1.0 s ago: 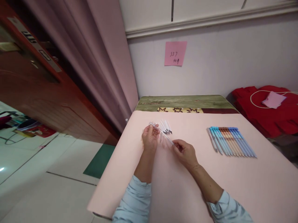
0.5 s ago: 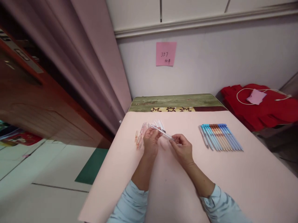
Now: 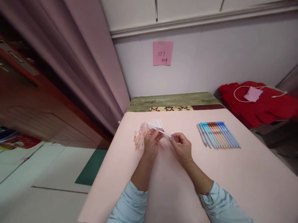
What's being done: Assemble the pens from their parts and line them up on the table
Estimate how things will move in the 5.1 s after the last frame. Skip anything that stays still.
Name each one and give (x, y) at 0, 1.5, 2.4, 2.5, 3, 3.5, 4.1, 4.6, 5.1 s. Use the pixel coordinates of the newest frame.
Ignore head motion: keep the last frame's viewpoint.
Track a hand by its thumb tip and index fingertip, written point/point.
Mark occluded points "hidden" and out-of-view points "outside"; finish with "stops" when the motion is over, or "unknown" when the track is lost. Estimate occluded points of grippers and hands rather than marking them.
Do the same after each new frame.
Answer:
translucent mauve pen: (164, 133) (163, 132) (163, 134) (163, 134) (163, 134) (163, 134) (193, 131) (199, 131) (197, 131)
left hand: (159, 129)/(158, 130) (159, 129)/(158, 130) (160, 131)/(159, 131) (160, 131)/(159, 131) (161, 132)/(160, 132) (162, 131)/(160, 132) (160, 131)/(158, 130) (156, 131)/(155, 130) (132, 129)/(131, 129)
right hand: (171, 139)/(173, 137) (168, 140)/(170, 137) (168, 139)/(170, 138) (168, 139)/(170, 140) (169, 139)/(169, 143) (167, 140)/(169, 139) (196, 135)/(197, 137) (204, 138)/(204, 139) (202, 138)/(202, 141)

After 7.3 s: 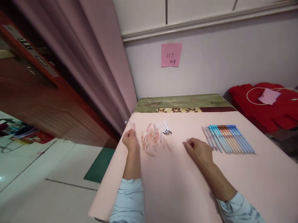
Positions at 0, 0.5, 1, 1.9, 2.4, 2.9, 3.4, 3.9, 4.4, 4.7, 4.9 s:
translucent pen front barrel: (131, 126) (182, 133) (178, 136) (153, 131) (160, 132) (153, 129) (150, 129) (156, 133) (162, 136) stops
white pen refill: hidden hidden hidden (166, 128) (186, 136) (194, 134) (178, 133) (182, 133) stops
left hand: (133, 130)/(133, 130) (177, 140)/(177, 140) (178, 139)/(175, 138) (157, 131)/(157, 130) (166, 134)/(165, 133) (156, 130)/(155, 129) (152, 130)/(152, 130) unknown
right hand: (187, 143)/(190, 149) (184, 140)/(181, 138) unknown

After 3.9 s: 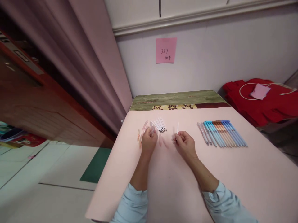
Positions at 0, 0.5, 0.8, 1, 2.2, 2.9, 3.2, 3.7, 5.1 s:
translucent pen front barrel: (153, 131) (158, 133) (158, 133) (158, 133) (159, 132) (158, 131) (147, 130) (149, 130) (168, 137)
white pen refill: (177, 129) (177, 130) (177, 129) (177, 129) (176, 129) (174, 130) (167, 134) (169, 134) (181, 131)
right hand: (176, 134)/(177, 136) (176, 134)/(176, 136) (175, 134)/(176, 136) (175, 134)/(176, 136) (174, 134)/(175, 136) (174, 134)/(174, 137) (170, 139)/(170, 141) (173, 137)/(172, 140) (180, 132)/(181, 133)

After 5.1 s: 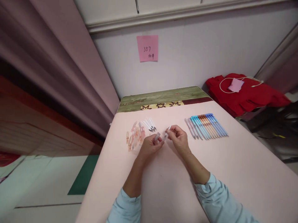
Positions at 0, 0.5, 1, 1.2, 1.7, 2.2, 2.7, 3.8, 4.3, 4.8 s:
translucent pen front barrel: (157, 137) (155, 137) (160, 137) (157, 140) (155, 143) (155, 142) (159, 136) stops
white pen refill: (168, 130) (159, 134) (158, 130) (153, 133) (150, 138) (149, 138) (154, 134) hidden hidden hidden
translucent pen rear barrel: hidden hidden hidden hidden (136, 129) (138, 129) (144, 130) (146, 131) stops
left hand: (164, 142)/(161, 143) (160, 137)/(157, 139) (150, 131)/(151, 134) (139, 131)/(142, 133) (138, 130)/(140, 128) (142, 130)/(143, 129) (149, 130)/(149, 131) stops
right hand: (168, 131)/(169, 132) (161, 137)/(159, 136) (159, 139)/(159, 135) (157, 144)/(156, 139) (157, 147)/(155, 146) (158, 146)/(155, 145) (160, 137)/(162, 136) (162, 135)/(160, 142) (159, 138)/(160, 139) (159, 138)/(160, 141)

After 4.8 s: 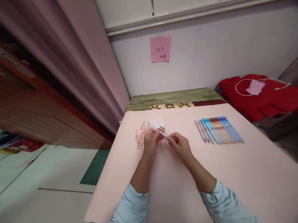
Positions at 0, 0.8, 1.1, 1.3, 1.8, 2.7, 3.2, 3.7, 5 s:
translucent pen front barrel: (166, 136) (164, 138) (166, 138) (180, 129) (199, 130) (200, 136) stops
translucent pen rear barrel: (155, 129) (155, 130) (159, 129) (175, 122) (195, 123) (195, 125) stops
left hand: (160, 130)/(159, 131) (162, 130)/(160, 132) (165, 131)/(162, 131) (161, 129)/(159, 129) (158, 129)/(157, 130) (125, 132)/(125, 133) (126, 131)/(127, 132) (127, 131)/(128, 132) (129, 131)/(130, 131)
right hand: (168, 138)/(169, 141) (167, 138)/(168, 139) (168, 139)/(168, 139) (185, 134)/(184, 134) (204, 134)/(202, 134) (181, 136)/(182, 139) (164, 127)/(166, 129) (153, 123)/(156, 123) (154, 128)/(159, 132)

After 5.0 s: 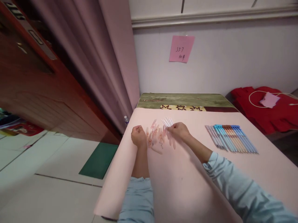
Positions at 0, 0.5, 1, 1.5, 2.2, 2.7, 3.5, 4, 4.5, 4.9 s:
translucent pen front barrel: hidden hidden hidden hidden hidden (154, 123) (156, 124) (160, 125) (181, 136) (189, 135)
white pen refill: hidden hidden hidden hidden hidden hidden (173, 124) (171, 124) (195, 125) (198, 123)
left hand: (140, 127)/(141, 127) (140, 127)/(141, 127) (140, 127)/(141, 127) (143, 128)/(144, 128) (144, 128)/(144, 128) (153, 123)/(151, 123) (156, 122)/(155, 124) (160, 122)/(160, 123) (183, 132)/(184, 133) (191, 137)/(188, 138)
right hand: (167, 127)/(171, 132) (156, 132)/(158, 133) (155, 142)/(156, 143) (154, 145)/(154, 145) (172, 132)/(170, 130) (180, 127)/(181, 126) (179, 126)/(178, 128) (174, 127)/(176, 131) (192, 127)/(191, 129) (196, 125)/(194, 127)

